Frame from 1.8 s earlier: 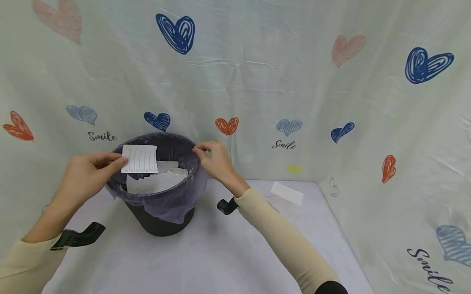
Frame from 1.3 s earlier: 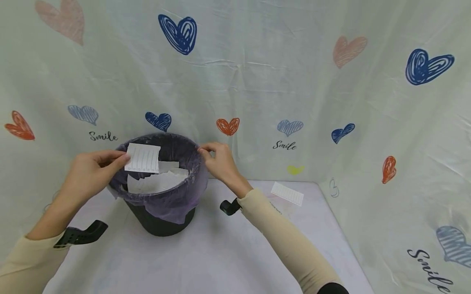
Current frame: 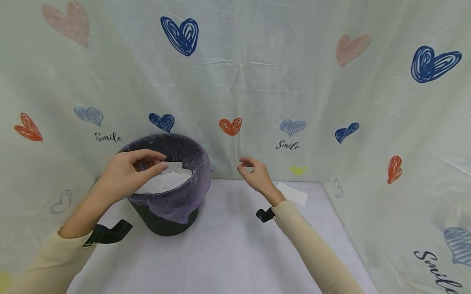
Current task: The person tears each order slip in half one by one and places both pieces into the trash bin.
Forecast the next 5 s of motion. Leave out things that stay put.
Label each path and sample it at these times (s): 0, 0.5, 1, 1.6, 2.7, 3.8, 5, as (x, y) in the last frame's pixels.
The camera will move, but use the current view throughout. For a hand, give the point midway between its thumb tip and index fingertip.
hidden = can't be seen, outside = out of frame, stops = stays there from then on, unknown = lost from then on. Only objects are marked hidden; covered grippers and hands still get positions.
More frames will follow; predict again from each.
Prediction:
white lined order slip: (293, 194) (293, 194) (285, 192) (281, 198) (256, 213) (231, 234) (229, 242)
left hand: (160, 165) (187, 174) (204, 205) (226, 233) (223, 250) (227, 228) (233, 233)
right hand: (237, 164) (272, 180) (300, 198) (295, 209) (265, 212) (242, 228) (237, 234)

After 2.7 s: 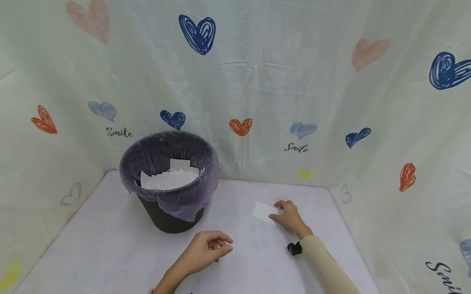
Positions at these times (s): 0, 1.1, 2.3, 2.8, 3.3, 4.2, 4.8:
white lined order slip: (268, 214) (245, 235) (242, 242) (244, 242) (247, 242) (243, 243) (245, 239)
left hand: (230, 250) (234, 228) (239, 234) stops
right hand: (271, 214) (248, 228) (243, 234) (242, 235) (241, 235) (240, 236) (247, 235)

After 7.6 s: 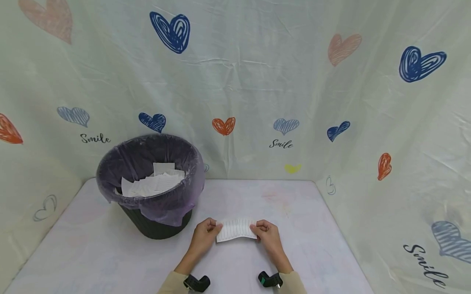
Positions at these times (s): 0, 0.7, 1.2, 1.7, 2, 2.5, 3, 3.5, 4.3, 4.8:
white lined order slip: (236, 229) (236, 227) (237, 225) (237, 225) (237, 225) (221, 217) (218, 215) (221, 221) (226, 236) (221, 233)
torn half of white lined order slip: hidden hidden hidden hidden hidden (249, 225) (249, 223) (246, 225) (245, 218) (242, 214)
left hand: (218, 229) (217, 229) (219, 227) (219, 230) (219, 229) (213, 226) (212, 225) (212, 229) (211, 235) (207, 235)
right hand: (250, 229) (251, 229) (250, 228) (252, 229) (252, 229) (255, 229) (253, 227) (252, 226) (250, 221) (248, 214)

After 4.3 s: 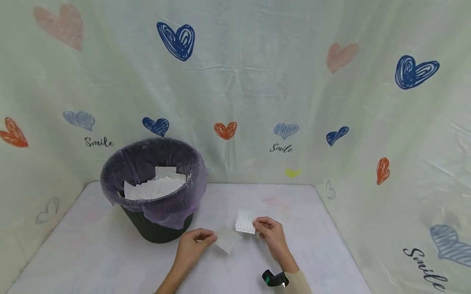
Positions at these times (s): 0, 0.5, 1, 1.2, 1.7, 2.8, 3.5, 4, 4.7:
white lined order slip: (227, 239) (223, 236) (215, 237) (211, 232) (189, 206) (147, 169) (137, 160) stops
torn half of white lined order slip: (246, 221) (243, 218) (235, 206) (231, 201) (216, 184) (183, 165) (175, 160) (174, 163) hidden
left hand: (212, 238) (209, 238) (198, 235) (189, 230) (165, 205) (121, 169) (112, 159) (110, 157) (110, 155)
right hand: (251, 225) (249, 218) (241, 205) (237, 199) (223, 184) (191, 161) (180, 154) (179, 155) (176, 157)

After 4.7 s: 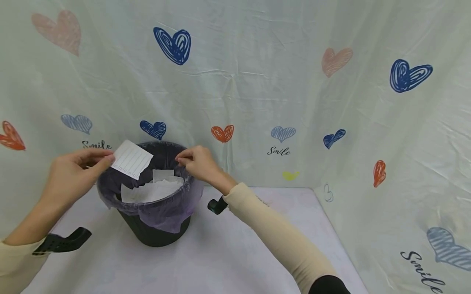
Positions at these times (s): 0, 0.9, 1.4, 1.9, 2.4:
white lined order slip: (132, 159) (133, 166) (139, 172) hidden hidden
left hand: (106, 157) (111, 160) (119, 164) (124, 168) (164, 197)
right hand: (173, 160) (198, 158) (208, 166) (221, 178) (236, 194)

